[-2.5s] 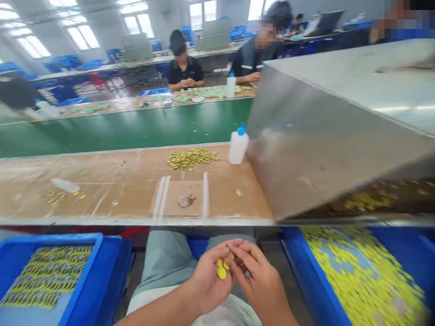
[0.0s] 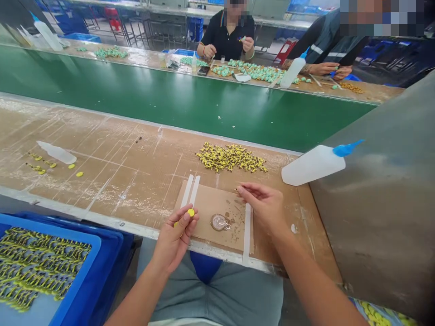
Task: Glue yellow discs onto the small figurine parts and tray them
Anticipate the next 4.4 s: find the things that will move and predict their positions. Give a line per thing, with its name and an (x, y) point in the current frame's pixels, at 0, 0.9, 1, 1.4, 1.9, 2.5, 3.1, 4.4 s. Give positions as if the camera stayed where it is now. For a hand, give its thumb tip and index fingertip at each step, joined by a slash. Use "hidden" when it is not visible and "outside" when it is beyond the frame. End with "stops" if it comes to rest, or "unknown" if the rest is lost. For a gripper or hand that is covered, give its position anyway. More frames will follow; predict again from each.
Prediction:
handful of yellow discs: (176, 224) (180, 224) (181, 224) (180, 224) (180, 224) (194, 240) stops
yellow disc: (191, 213) (195, 211) (195, 211) (195, 212) (194, 212) (211, 228) (212, 231) (211, 232)
small yellow and black figurine part: (237, 189) (226, 217) (226, 217) (227, 217) (226, 217) (221, 227) (218, 230) (214, 231)
left hand: (190, 214)/(189, 206) (194, 213)/(196, 204) (194, 213)/(196, 204) (194, 214)/(195, 205) (193, 213)/(195, 206) (209, 229)/(213, 221) (209, 230)/(217, 224) (210, 231)/(217, 223)
right hand: (237, 190)/(236, 186) (232, 224)/(229, 219) (231, 224)/(229, 219) (234, 224)/(235, 218) (232, 226)/(230, 220) (228, 231)/(232, 226) (224, 235)/(227, 229) (221, 237)/(223, 232)

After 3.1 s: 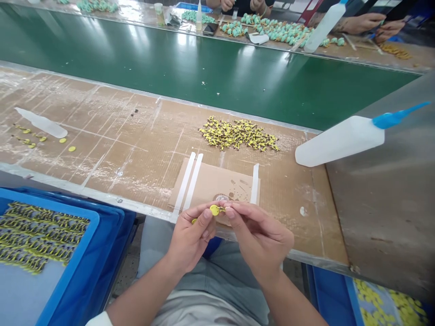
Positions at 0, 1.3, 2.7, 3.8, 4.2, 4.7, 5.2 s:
handful of yellow discs: (194, 221) (193, 221) (196, 234) (195, 236) (195, 246) (195, 244) (195, 234)
yellow disc: (215, 210) (213, 211) (225, 219) (229, 221) (232, 229) (233, 228) (234, 236)
small yellow and black figurine part: (222, 209) (216, 210) (230, 220) (233, 225) (237, 232) stops
left hand: (211, 209)/(221, 203) (213, 209)/(220, 202) (222, 226)/(224, 216) (220, 228)/(222, 220) (217, 234)/(223, 228) (219, 237)/(223, 228) (224, 236)/(218, 231)
right hand: (228, 214)/(233, 208) (225, 217)/(228, 211) (230, 226)/(238, 221) (232, 230)/(240, 227) (233, 236)/(245, 239) (235, 235)/(247, 236) (236, 227)/(240, 220)

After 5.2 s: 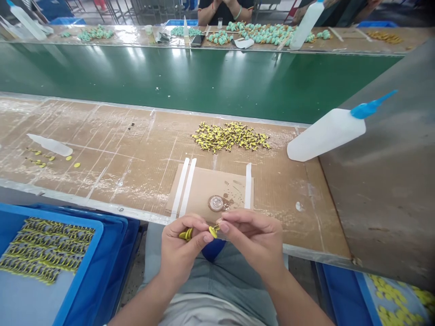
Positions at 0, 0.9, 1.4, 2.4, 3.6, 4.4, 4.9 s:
handful of yellow discs: (186, 235) (189, 238) (185, 239) (100, 242) (76, 317) (185, 258) (209, 244)
yellow disc: (213, 232) (212, 223) (209, 224) hidden (142, 168) stops
small yellow and black figurine part: (217, 227) (218, 221) (213, 221) hidden (138, 166) stops
yellow disc: hidden hidden hidden (109, 218) (247, 220) (270, 226) (237, 234)
left hand: (213, 235)/(206, 230) (209, 231)/(208, 224) (206, 230)/(203, 223) (106, 217)/(110, 206) (88, 298)/(115, 293) unknown
right hand: (222, 225)/(224, 218) (223, 221)/(228, 217) (216, 223)/(222, 217) (137, 169)/(139, 168) (248, 226)/(249, 219) (276, 230)/(271, 223) (241, 238)/(241, 224)

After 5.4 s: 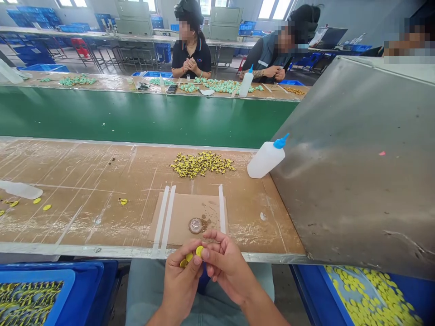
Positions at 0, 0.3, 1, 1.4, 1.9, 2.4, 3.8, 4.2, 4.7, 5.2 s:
handful of yellow discs: (186, 260) (174, 266) (156, 259) (159, 240) (157, 235) (156, 230) (155, 236) (163, 249) stops
yellow disc: (200, 251) (177, 240) (164, 235) (164, 218) (167, 218) (169, 219) (168, 223) (180, 235) (183, 238) (180, 239)
small yellow and black figurine part: hidden hidden (231, 168) (214, 199) (199, 218) (197, 218) (203, 219) (183, 230) (185, 235) (185, 237)
left hand: (199, 256)/(196, 243) (175, 240)/(179, 233) (165, 240)/(160, 229) (164, 221)/(163, 215) (166, 221)/(166, 214) (167, 221)/(168, 214) (167, 226)/(168, 218) (177, 237)/(181, 227) (180, 239)/(184, 229) (179, 239)/(183, 230)
right hand: (202, 250)/(204, 236) (209, 212)/(212, 209) (231, 172)/(229, 171) (215, 200)/(217, 196) (205, 222)/(203, 217) (203, 223)/(199, 218) (206, 219)/(208, 216) (189, 231)/(191, 222) (191, 235)/(192, 228) (189, 237)/(189, 230)

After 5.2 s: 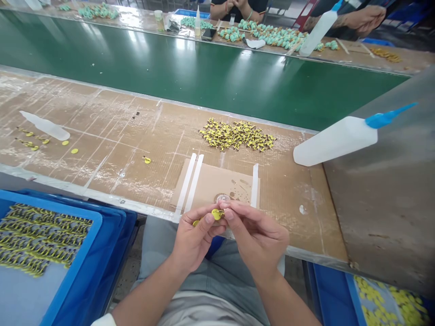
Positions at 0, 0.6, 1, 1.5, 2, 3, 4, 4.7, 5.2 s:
handful of yellow discs: (196, 223) (195, 223) (195, 225) (194, 231) (196, 236) (203, 235) (200, 238) (201, 237) (200, 234)
yellow disc: (216, 215) (216, 214) (217, 214) (219, 215) (221, 220) (226, 219) (230, 230) (226, 249) (228, 241)
small yellow and black figurine part: (222, 214) (219, 214) (220, 214) (222, 215) (225, 222) (230, 219) (234, 227) (229, 245) (231, 238)
left hand: (213, 214)/(217, 204) (214, 214)/(215, 204) (215, 214)/(218, 204) (220, 219)/(219, 206) (221, 227)/(219, 222) (227, 226)/(223, 225) (229, 228)/(221, 227) (227, 242)/(221, 239) (227, 235)/(221, 232)
right hand: (227, 215)/(232, 208) (224, 218)/(229, 211) (225, 218)/(229, 212) (227, 223)/(231, 221) (231, 229)/(235, 231) (233, 227)/(240, 225) (237, 230)/(239, 222) (233, 247)/(237, 238) (236, 243)/(238, 230)

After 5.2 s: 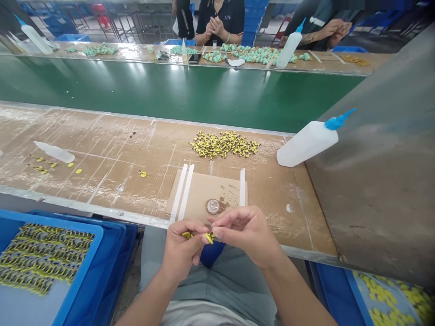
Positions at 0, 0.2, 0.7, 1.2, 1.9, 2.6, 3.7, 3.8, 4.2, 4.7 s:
handful of yellow discs: (187, 235) (186, 232) hidden hidden (184, 236) (178, 234) (110, 237) (110, 238) (110, 239) (129, 241)
yellow disc: (209, 238) (211, 227) (211, 224) (208, 222) (205, 221) (204, 220) hidden hidden (148, 177) (148, 177)
small yellow and black figurine part: (212, 235) (213, 224) (215, 221) (212, 220) (207, 220) (206, 218) (147, 175) stops
yellow disc: hidden hidden hidden hidden hidden hidden (116, 228) (115, 228) (116, 230) (138, 225)
left hand: (210, 234)/(206, 232) (209, 226)/(205, 223) (209, 228)/(209, 220) (205, 229)/(206, 219) (203, 226)/(201, 219) (202, 226)/(198, 217) (110, 225)/(120, 206) (109, 225)/(120, 206) (107, 223)/(119, 207) (131, 220)/(144, 206)
right hand: (213, 238)/(217, 228) (215, 225)/(219, 220) (218, 221)/(222, 218) (216, 222)/(218, 219) (212, 223)/(215, 220) (209, 219)/(212, 214) (146, 177)/(149, 175) (147, 177)/(150, 175) (137, 188)/(139, 181) (137, 224)/(140, 229)

